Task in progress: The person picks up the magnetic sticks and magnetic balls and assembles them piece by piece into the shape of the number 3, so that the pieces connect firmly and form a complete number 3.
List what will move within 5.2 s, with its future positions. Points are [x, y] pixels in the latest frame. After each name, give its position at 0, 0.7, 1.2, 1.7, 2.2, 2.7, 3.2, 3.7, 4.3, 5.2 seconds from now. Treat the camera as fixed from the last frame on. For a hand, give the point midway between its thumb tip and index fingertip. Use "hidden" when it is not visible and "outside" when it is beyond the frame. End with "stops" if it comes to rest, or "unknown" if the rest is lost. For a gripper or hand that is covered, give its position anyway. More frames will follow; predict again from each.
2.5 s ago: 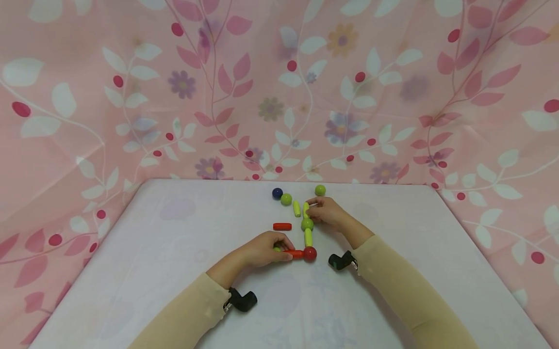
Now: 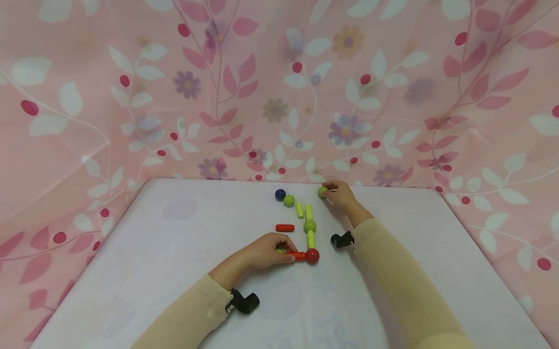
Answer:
green magnetic ball: [322, 192] [317, 196] [311, 198] [308, 199] stops
left hand: [294, 258] [293, 258] [294, 258] [293, 258] [294, 259] [294, 259] [294, 258] [294, 255] [292, 221] [298, 210]
right hand: [320, 190] [314, 193] [309, 196] [306, 196] stops

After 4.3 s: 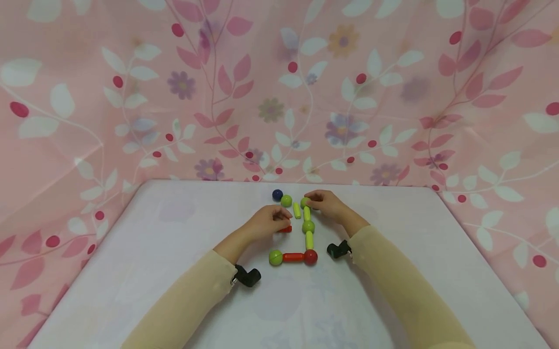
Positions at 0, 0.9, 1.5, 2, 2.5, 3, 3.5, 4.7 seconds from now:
left hand: [289, 222] [295, 210] [296, 211] [293, 214] [289, 216] [284, 210] [285, 207] [286, 206]

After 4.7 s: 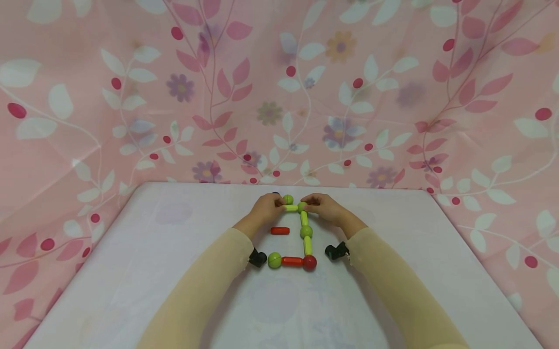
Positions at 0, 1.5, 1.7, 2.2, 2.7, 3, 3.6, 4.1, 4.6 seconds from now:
dark blue magnetic ball: [276, 193] [276, 193] [276, 197] [275, 200] [274, 205] stops
left hand: [284, 208] [274, 195] [275, 197] [274, 200] [273, 206] stops

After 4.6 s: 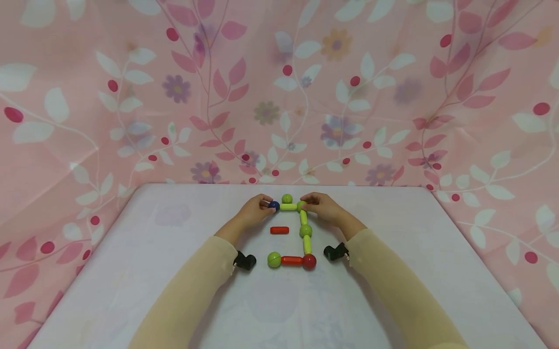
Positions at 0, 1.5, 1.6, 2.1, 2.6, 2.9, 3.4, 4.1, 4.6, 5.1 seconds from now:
red magnetic stick: [279, 230] [279, 230] [279, 230] [280, 230] [280, 230] [280, 230] [281, 230] [291, 230] stops
left hand: [271, 206] [274, 225] [274, 225] [276, 231] [276, 232] [276, 232] [277, 231] [285, 232] stops
right hand: [299, 204] [306, 226] stops

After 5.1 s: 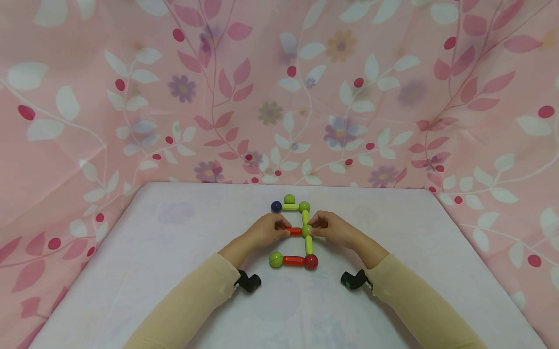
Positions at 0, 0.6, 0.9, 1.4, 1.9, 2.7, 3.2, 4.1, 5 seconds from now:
green magnetic ball: [289, 199] [289, 199] [289, 199] [289, 199] [291, 199] [290, 199] [291, 199] [287, 195] [279, 218]
left hand: [288, 232] [288, 228] [288, 216] [288, 196] [290, 194] [290, 197] [290, 197] [286, 194] [280, 218]

